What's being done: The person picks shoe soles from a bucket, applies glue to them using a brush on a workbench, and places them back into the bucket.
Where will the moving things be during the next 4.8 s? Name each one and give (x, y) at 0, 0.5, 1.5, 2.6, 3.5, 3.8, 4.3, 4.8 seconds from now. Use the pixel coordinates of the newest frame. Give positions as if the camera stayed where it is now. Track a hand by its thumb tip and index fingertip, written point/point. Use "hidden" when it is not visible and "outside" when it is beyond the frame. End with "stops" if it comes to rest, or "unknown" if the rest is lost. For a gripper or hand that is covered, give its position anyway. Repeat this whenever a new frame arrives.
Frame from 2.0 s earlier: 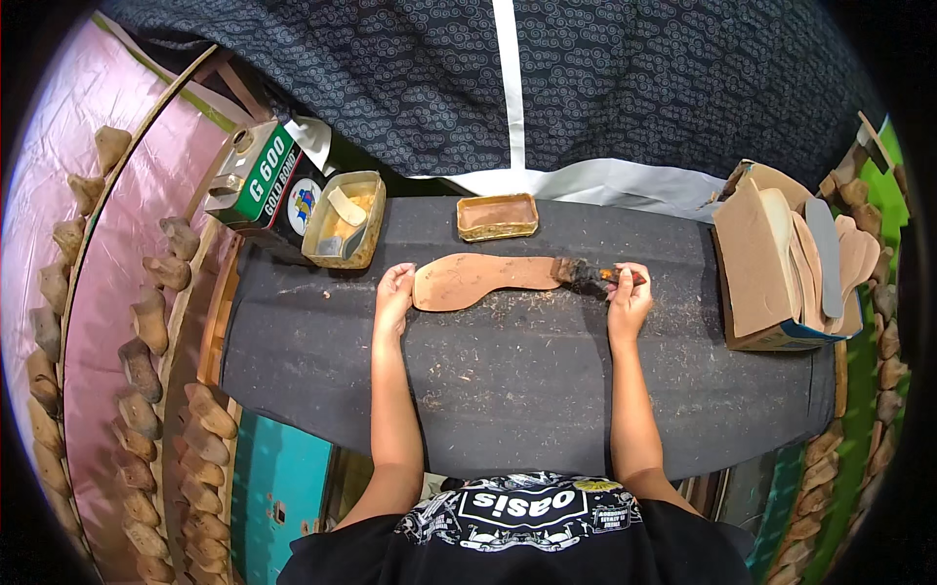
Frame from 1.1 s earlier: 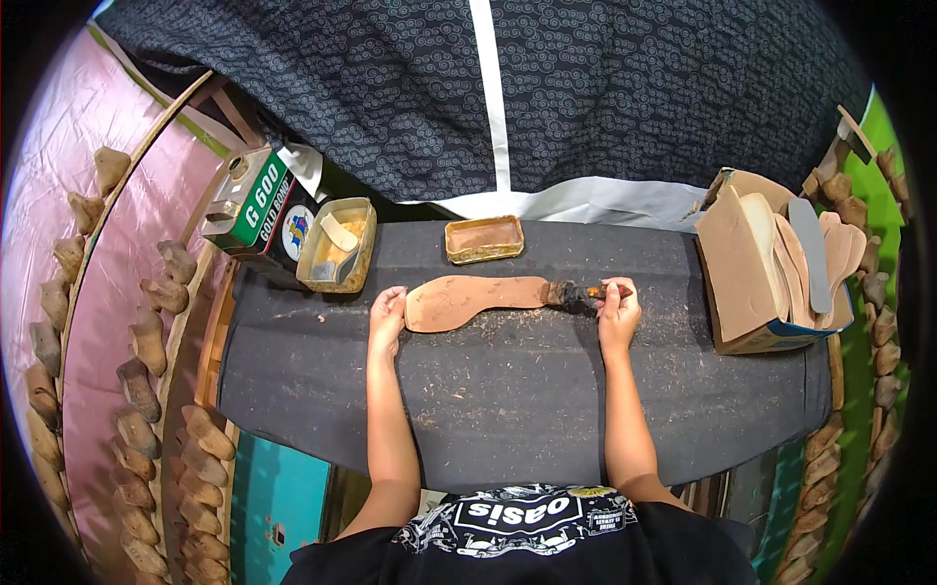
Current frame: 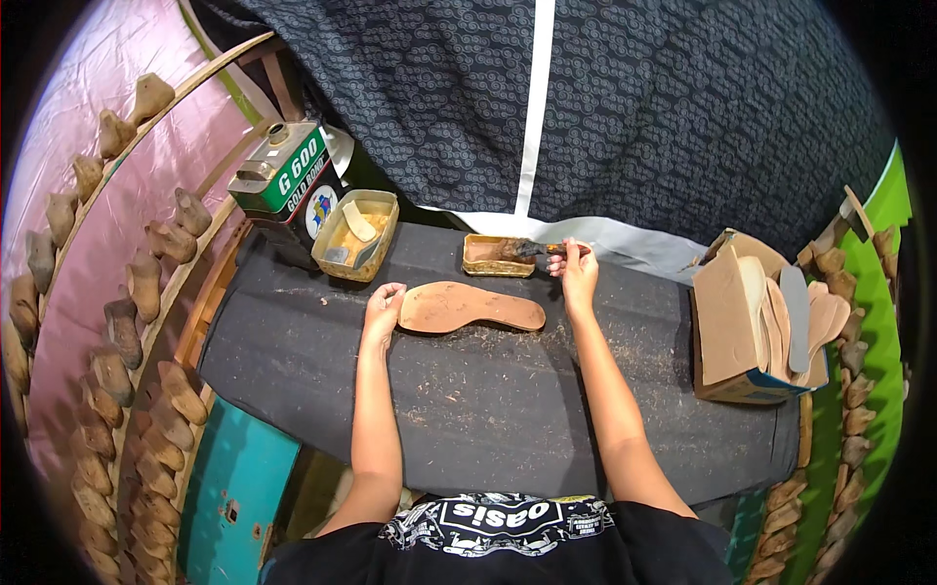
tan shoe sole: (470, 306) (473, 313) (482, 321) (293, 554) outside outside outside outside
left hand: (403, 288)/(403, 286) (405, 291)/(406, 288) (409, 287)/(409, 281) outside/(251, 579) outside outside outside outside
right hand: (574, 239)/(566, 243) (559, 240)/(558, 243) (597, 330)/(543, 337) (326, 498)/(313, 520) outside/(293, 579) (296, 582)/(299, 575) outside/(300, 580) unknown

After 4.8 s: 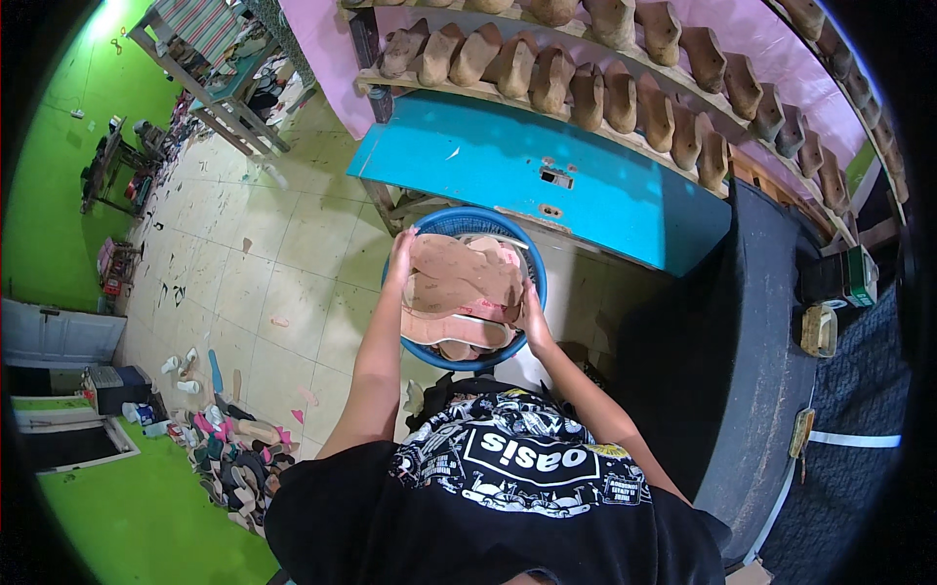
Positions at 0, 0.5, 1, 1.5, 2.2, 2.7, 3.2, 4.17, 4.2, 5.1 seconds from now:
pale shoe sole with grey back: outside outside outside outside outside outside outside (748, 562) (753, 551) (764, 440)
left hand: (410, 230)/(417, 229) (423, 229)/(423, 232) (425, 235)/(418, 231) (548, 304)/(546, 278) (708, 512)/(728, 507) outside outside (782, 539)/(772, 552) (790, 522)/(782, 538) (803, 393)/(791, 412)

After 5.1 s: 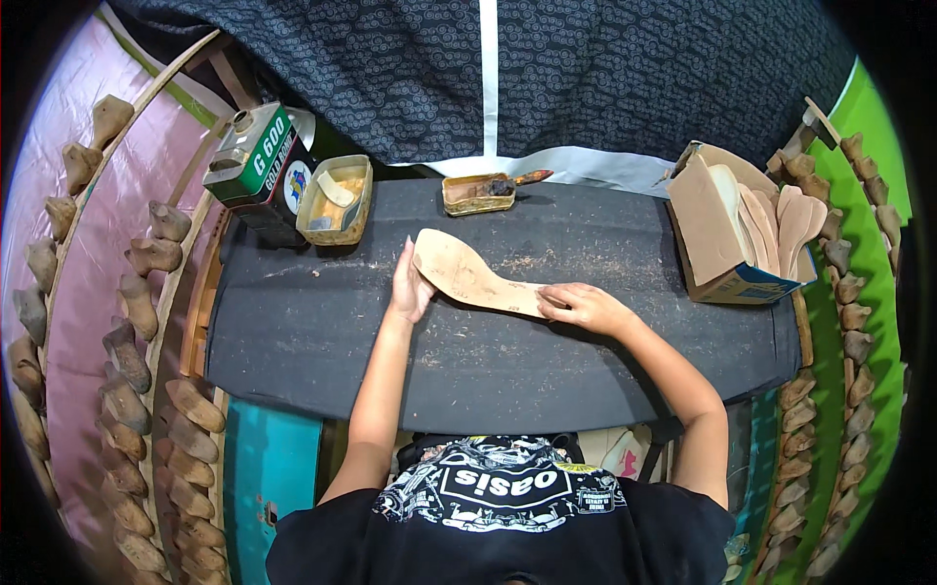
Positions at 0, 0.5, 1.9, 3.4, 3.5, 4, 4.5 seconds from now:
glue brush with wooden handle: (507, 186) (507, 186) (494, 173) (483, 157) (485, 159) (497, 202) (501, 203)
left hand: (406, 242)/(441, 238) (420, 262)/(425, 257) (408, 255)/(415, 263) unknown
right hand: (561, 316)/(545, 306) (556, 220)/(565, 216) (505, 141)/(508, 148) (499, 153)/(498, 144) (503, 169)/(501, 155) (508, 237)/(501, 223) (516, 232)/(511, 218)

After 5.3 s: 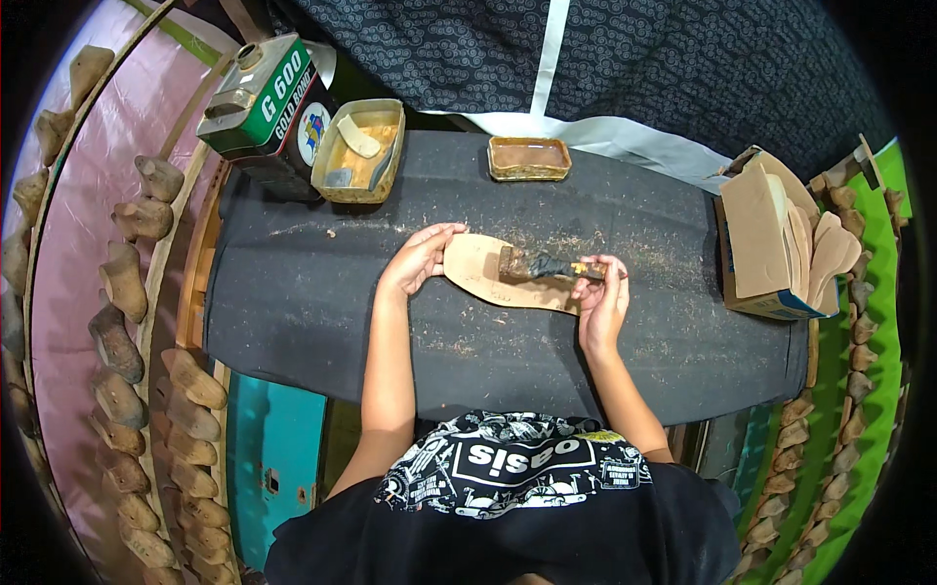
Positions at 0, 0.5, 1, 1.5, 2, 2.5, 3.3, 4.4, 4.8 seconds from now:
glue brush with wooden handle: (550, 266) (512, 285) (541, 296) (547, 301) (531, 298) (536, 300) (576, 306) (520, 271) (551, 289)
right hand: (617, 265)/(604, 259) (574, 286)/(563, 278) (602, 301)/(592, 292) (612, 304)/(601, 297) (590, 301)/(577, 293) (601, 295)/(584, 289) (636, 308)/(621, 301) (574, 274)/(565, 268) (603, 289)/(592, 293)

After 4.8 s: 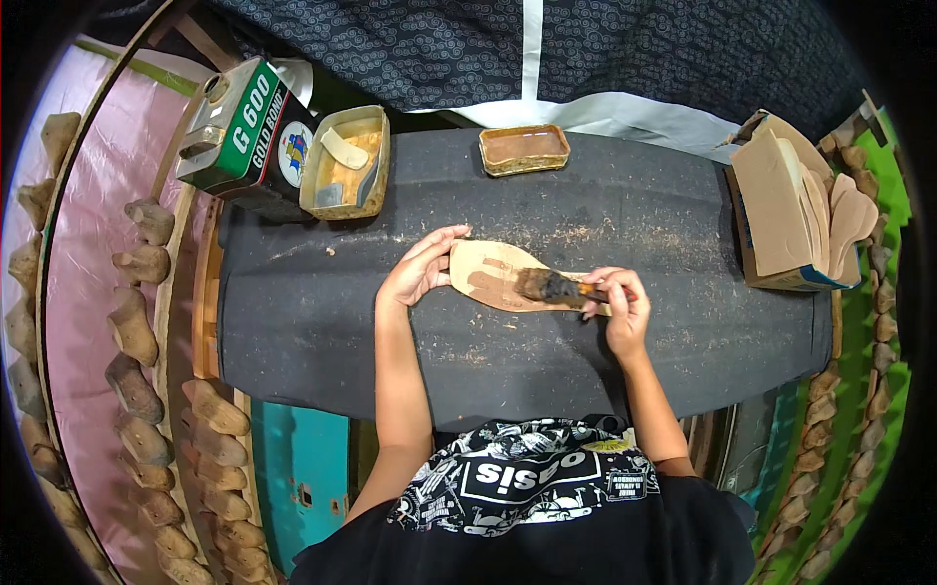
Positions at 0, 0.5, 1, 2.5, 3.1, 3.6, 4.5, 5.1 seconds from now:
glue brush with wooden handle: (561, 288) (566, 276) (517, 264) (566, 298) (538, 282) (608, 300) (602, 282) (554, 271)
pale shoe sole with grey back: (527, 281) (530, 281) (530, 282) (544, 298) stops
left hand: (449, 240)/(466, 231) (449, 238)/(467, 229) (446, 236)/(467, 229) (477, 274)/(479, 239) stops
right hand: (616, 284)/(605, 287) (610, 265)/(607, 269) (543, 262)/(552, 258) (601, 300)/(609, 298) (577, 281)/(578, 281) (646, 278)/(644, 286) (653, 263)/(648, 269) (611, 265)/(606, 265)

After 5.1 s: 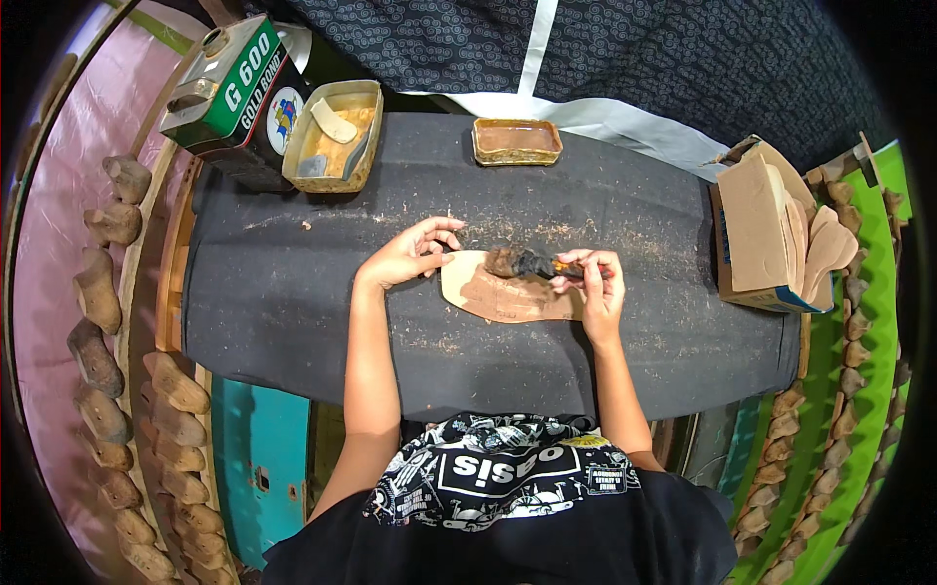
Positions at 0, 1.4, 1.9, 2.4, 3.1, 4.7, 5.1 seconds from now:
glue brush with wooden handle: (536, 265) (586, 280) (564, 149) (551, 143) (567, 215) (597, 279) (559, 268)
pale shoe sole with grey back: (523, 291) (507, 277) (508, 277) (495, 260) (490, 240) hidden (500, 235)
left hand: (451, 260)/(461, 227) (419, 211)/(415, 191) (434, 228)/(418, 233) (417, 206)/(414, 218) (405, 195)/(404, 178) unknown
right hand: (594, 264)/(588, 264) (642, 263)/(631, 271) (627, 159)/(615, 154) (595, 138)/(587, 137) (633, 228)/(623, 223) (667, 277)/(649, 278) (619, 279)/(607, 276)

